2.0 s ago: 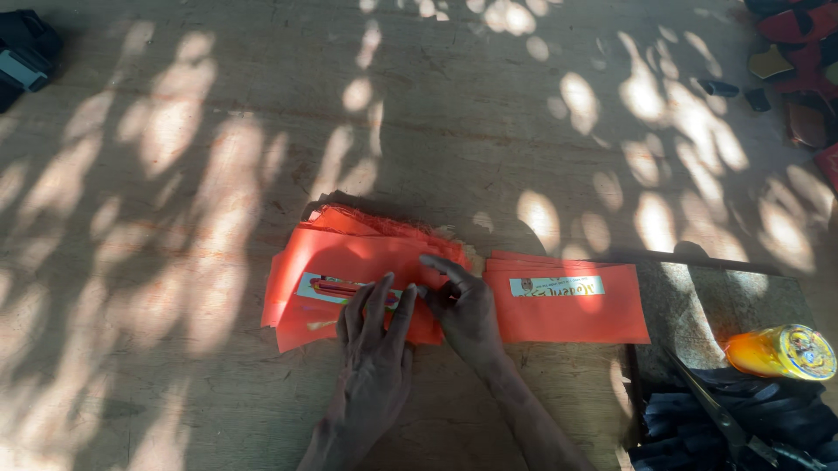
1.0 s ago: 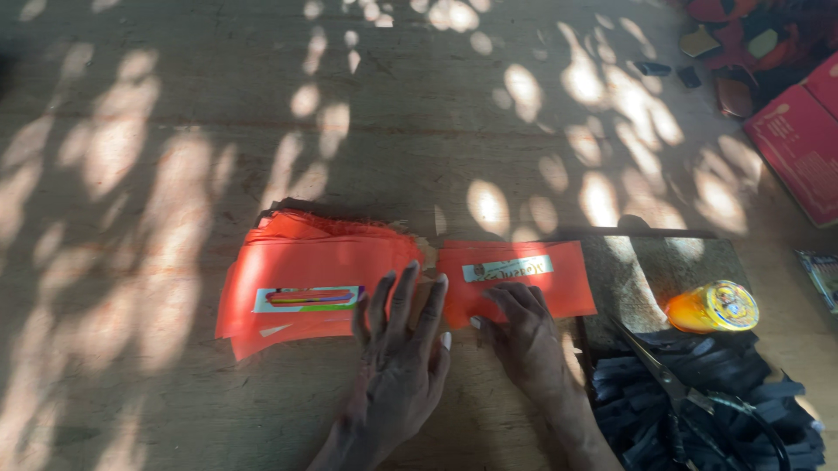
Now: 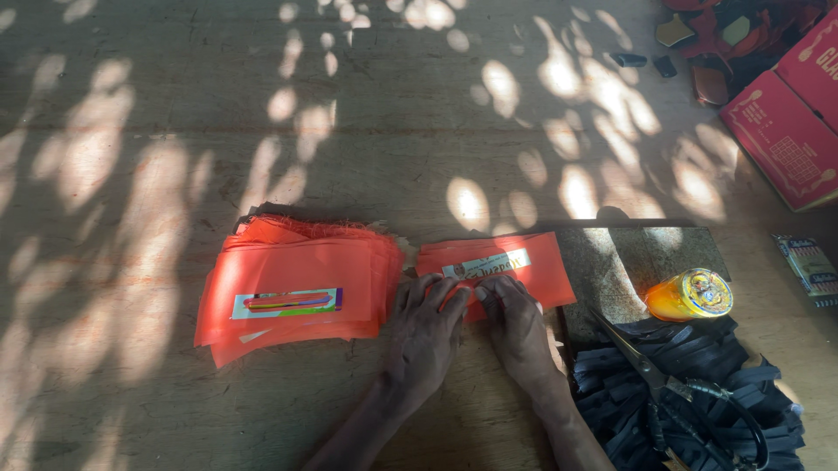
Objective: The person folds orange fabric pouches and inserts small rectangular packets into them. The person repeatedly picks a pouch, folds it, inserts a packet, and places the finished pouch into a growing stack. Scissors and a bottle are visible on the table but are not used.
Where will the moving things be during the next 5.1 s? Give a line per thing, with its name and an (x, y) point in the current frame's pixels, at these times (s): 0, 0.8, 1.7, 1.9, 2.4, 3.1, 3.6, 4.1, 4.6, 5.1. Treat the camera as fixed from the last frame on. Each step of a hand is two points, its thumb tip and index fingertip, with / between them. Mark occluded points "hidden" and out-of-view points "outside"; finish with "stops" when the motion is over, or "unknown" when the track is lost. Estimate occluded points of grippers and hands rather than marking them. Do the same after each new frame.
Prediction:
orange fabric pouch with white label: (496, 272) (477, 284) (529, 254) (630, 276) (461, 372) (453, 406) (444, 422) (447, 410) (448, 402) (446, 402)
left hand: (461, 316)/(462, 288) (469, 315)/(466, 296) (485, 346)/(485, 296) (516, 338)/(506, 289) (162, 281)/(157, 205) (203, 298)/(208, 246) (168, 273)/(169, 235) (203, 304)/(205, 282) (398, 398)/(401, 382) (396, 404)/(402, 391)
right hand: (478, 294)/(480, 291) (489, 287)/(500, 297) (554, 272)/(554, 267) (629, 326)/(637, 300) (438, 411)/(437, 387) (448, 395)/(447, 376) (440, 407)/(440, 392) (429, 398)/(428, 385) (428, 393)/(417, 377) (436, 408)/(417, 383)

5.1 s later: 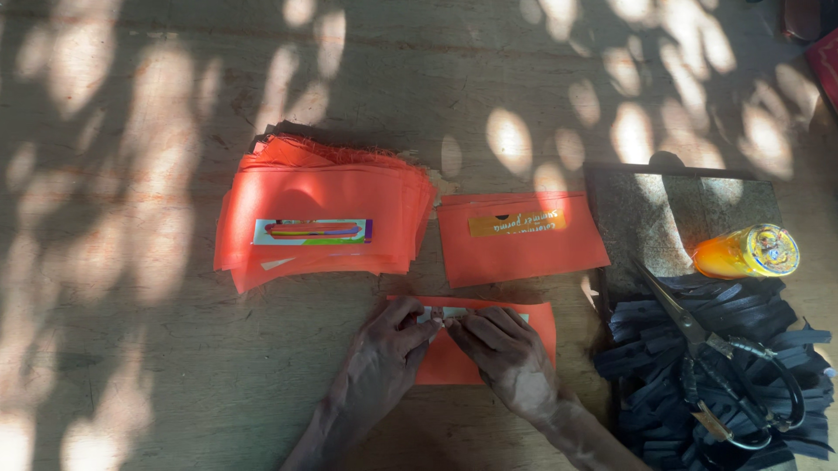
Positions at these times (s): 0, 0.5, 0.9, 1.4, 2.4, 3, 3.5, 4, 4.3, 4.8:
left hand: (430, 340)/(437, 328) (427, 342)/(438, 319) (420, 345)/(435, 331) (415, 347)/(430, 331) (426, 365)/(442, 327) (426, 369)/(444, 326) (435, 369)/(450, 324) (437, 366)/(448, 322) (436, 362)/(449, 317) (416, 363)/(425, 324)
right hand: (470, 347)/(453, 321) (468, 350)/(452, 325) (468, 353)/(450, 325) (467, 350)/(451, 327) (475, 349)/(455, 325) (488, 348)/(470, 319) (487, 347)/(473, 319) (508, 345)/(493, 318) (521, 343)/(505, 318) (548, 333)/(534, 310)

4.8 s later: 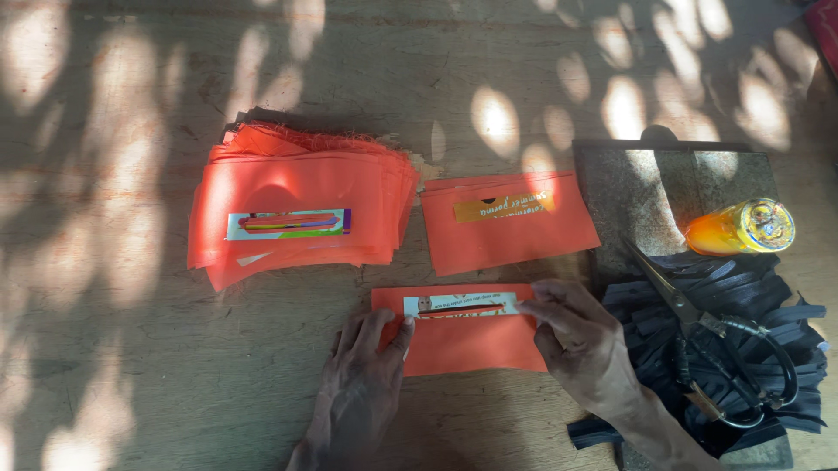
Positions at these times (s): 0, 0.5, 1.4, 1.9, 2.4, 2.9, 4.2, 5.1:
orange fabric pouch with white label: (461, 330) (473, 317) (512, 362) (450, 309) stops
left hand: (401, 360)/(409, 320) (395, 343)/(370, 326) (443, 412)/(462, 361) (382, 307)/(364, 268) (419, 353)/(424, 331) (420, 351)/(425, 340) (409, 366)/(425, 349) (418, 405)/(434, 356)
right hand: (535, 325)/(519, 302) (548, 295)/(545, 279) (526, 349)/(535, 288) (515, 317)/(555, 286) (449, 343)/(444, 330) (461, 352)/(436, 330) (463, 370)/(445, 348) (461, 367)/(443, 345)

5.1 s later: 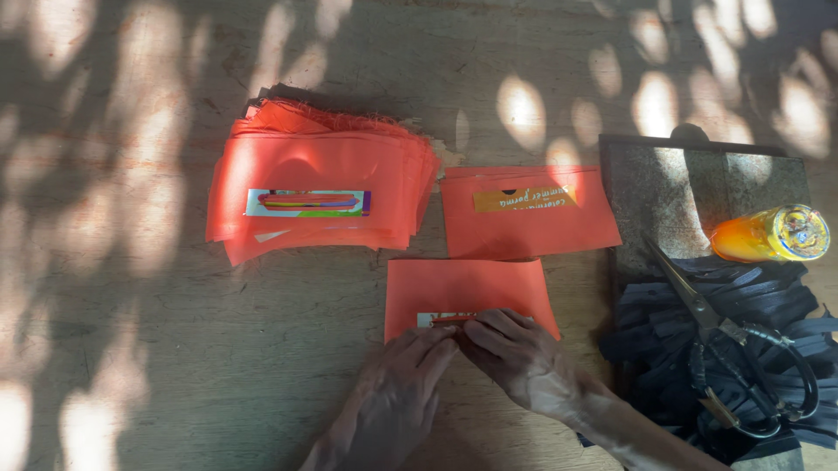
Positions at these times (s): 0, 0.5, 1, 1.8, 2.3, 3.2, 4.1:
orange fabric pouch with white label: (470, 302) (471, 303) (471, 303) (471, 304) (467, 306) (438, 292) (475, 284)
left hand: (429, 391)/(447, 344) (425, 386)/(443, 356) (441, 378)/(455, 328) (427, 379)/(437, 325) (422, 375)/(444, 328) (479, 329)/(474, 307) (456, 321)/(445, 300)
right hand: (473, 357)/(457, 334) (489, 359)/(473, 331) (493, 365)/(475, 333) (531, 360)/(510, 328) (540, 323)/(552, 310) (501, 314)/(507, 268) (538, 309)/(554, 270)

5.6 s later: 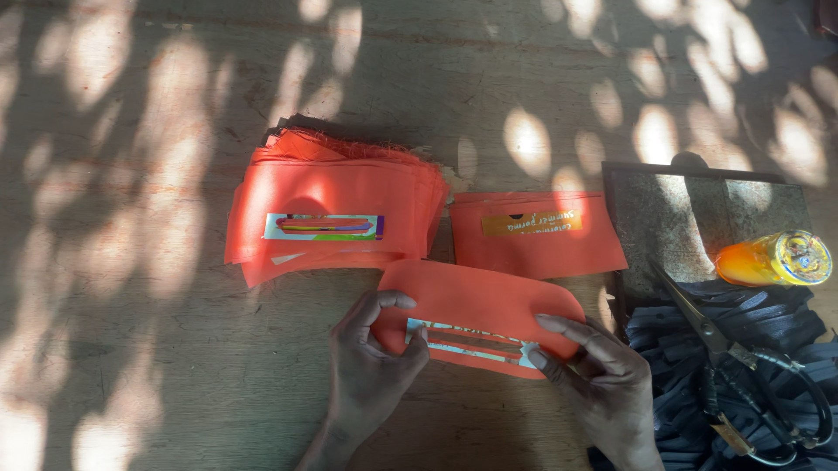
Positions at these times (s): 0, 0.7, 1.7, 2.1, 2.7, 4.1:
orange fabric pouch with white label: (478, 318) (482, 308) (425, 322) (425, 319) (443, 311) (446, 288)
left hand: (422, 330)/(410, 304) (431, 353)/(427, 297) (477, 324)/(475, 314) (463, 328)/(462, 309) (466, 328)/(469, 313) (473, 329)/(466, 304)
right hand: (535, 358)/(545, 319) (532, 344)/(549, 300) (492, 327)/(516, 306) (500, 321)/(519, 303) (500, 333)/(505, 276) (500, 343)/(503, 284)

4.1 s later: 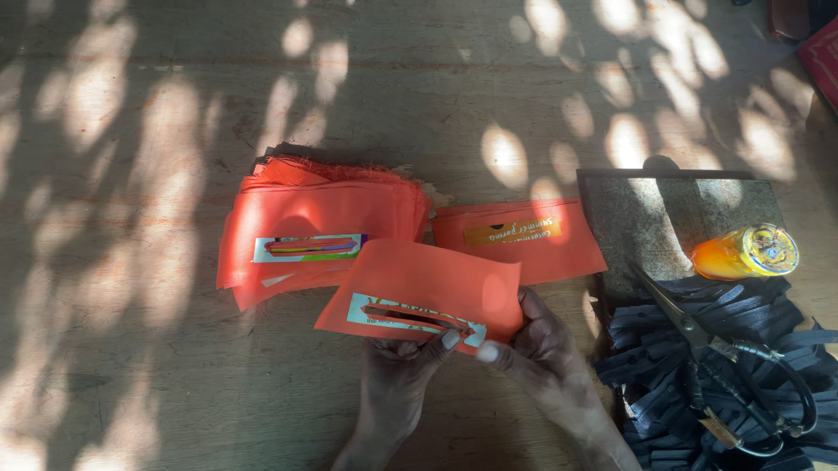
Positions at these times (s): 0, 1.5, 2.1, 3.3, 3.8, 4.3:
orange fabric pouch with white label: (426, 297) (477, 337) (293, 228) (304, 240) stops
orange fabric pouch with amber label: (519, 245) (519, 245) (519, 245) (515, 245) (578, 214) (485, 333)
left hand: (456, 335)/(447, 312) (415, 347)/(406, 311) (333, 283)/(314, 234) (418, 311)/(413, 271) (487, 323)/(467, 266) (452, 324)/(425, 268)
right hand: (480, 347)/(482, 291) (563, 367)/(554, 342) (387, 239)/(382, 215) (468, 275)/(469, 267) (609, 225)/(614, 225) (459, 357)/(461, 343)

